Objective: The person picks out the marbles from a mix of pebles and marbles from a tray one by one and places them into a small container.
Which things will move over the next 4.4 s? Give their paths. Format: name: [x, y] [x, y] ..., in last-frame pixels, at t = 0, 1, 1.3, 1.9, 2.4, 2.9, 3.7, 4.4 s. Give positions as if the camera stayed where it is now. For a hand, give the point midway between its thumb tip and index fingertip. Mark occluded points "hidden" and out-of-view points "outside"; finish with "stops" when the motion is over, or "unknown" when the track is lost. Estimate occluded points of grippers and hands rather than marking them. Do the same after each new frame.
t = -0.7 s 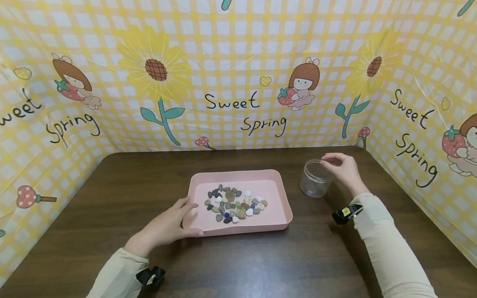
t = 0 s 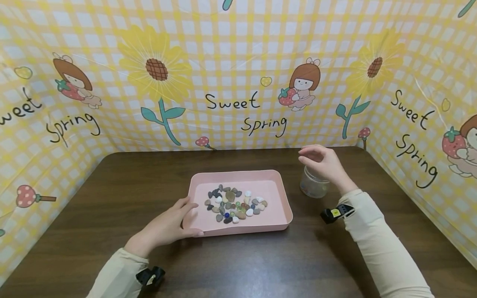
right hand: [291, 156] [255, 172] [248, 179] [244, 191] [244, 200] [245, 204] [244, 205] [244, 198]

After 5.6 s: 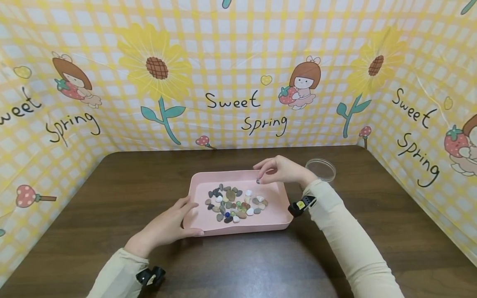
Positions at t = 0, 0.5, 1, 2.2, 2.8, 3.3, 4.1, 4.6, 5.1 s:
blue glass marble: [258, 181] [266, 174] [281, 169] [315, 160] [323, 161] [324, 164] hidden hidden hidden
right hand: [251, 181] [259, 174] [273, 169] [308, 160] [316, 161] [317, 163] [306, 153] [273, 160] [251, 174]

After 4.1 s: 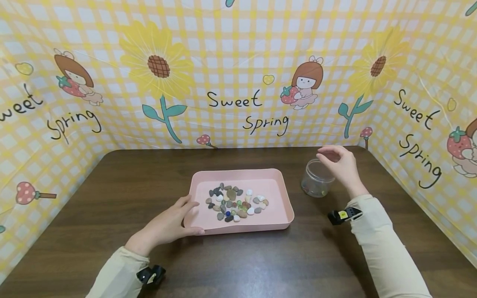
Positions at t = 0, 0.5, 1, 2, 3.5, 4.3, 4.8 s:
right hand: [308, 153] [275, 160] [253, 173] [239, 190] [241, 204] stops

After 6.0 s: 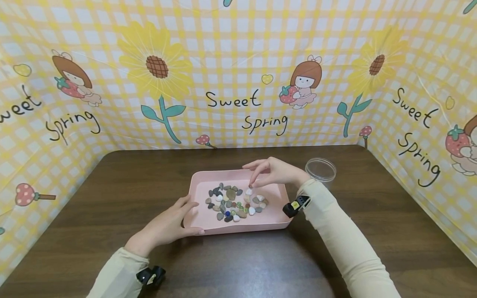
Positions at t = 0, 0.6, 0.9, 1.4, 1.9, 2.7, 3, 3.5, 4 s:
dark red glass marble: [250, 185] [264, 178] [272, 175] [289, 169] [306, 163] [320, 165] [322, 167] hidden hidden
right hand: [244, 185] [258, 177] [265, 174] [282, 168] [300, 164] [312, 166] [313, 168] [314, 168] [305, 163]

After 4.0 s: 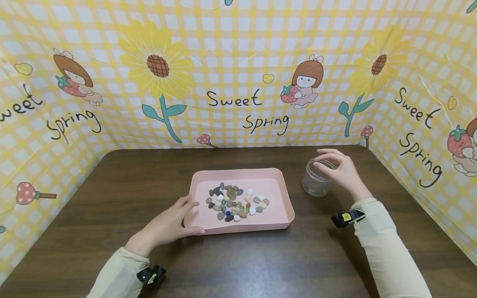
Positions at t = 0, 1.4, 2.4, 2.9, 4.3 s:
right hand: [306, 163] [245, 171] [238, 197] stops

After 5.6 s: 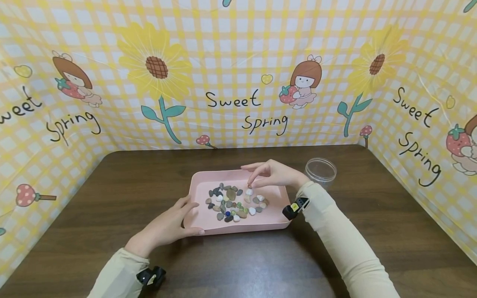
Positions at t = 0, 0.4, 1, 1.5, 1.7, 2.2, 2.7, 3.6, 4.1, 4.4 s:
amber-red glass marble: [249, 186] [253, 182] [261, 179] [267, 176] [270, 175] [279, 170] [296, 166] [322, 163] [328, 163] hidden
right hand: [243, 186] [246, 182] [254, 178] [259, 176] [261, 175] [271, 171] [289, 165] [314, 163] [319, 163] [320, 165]

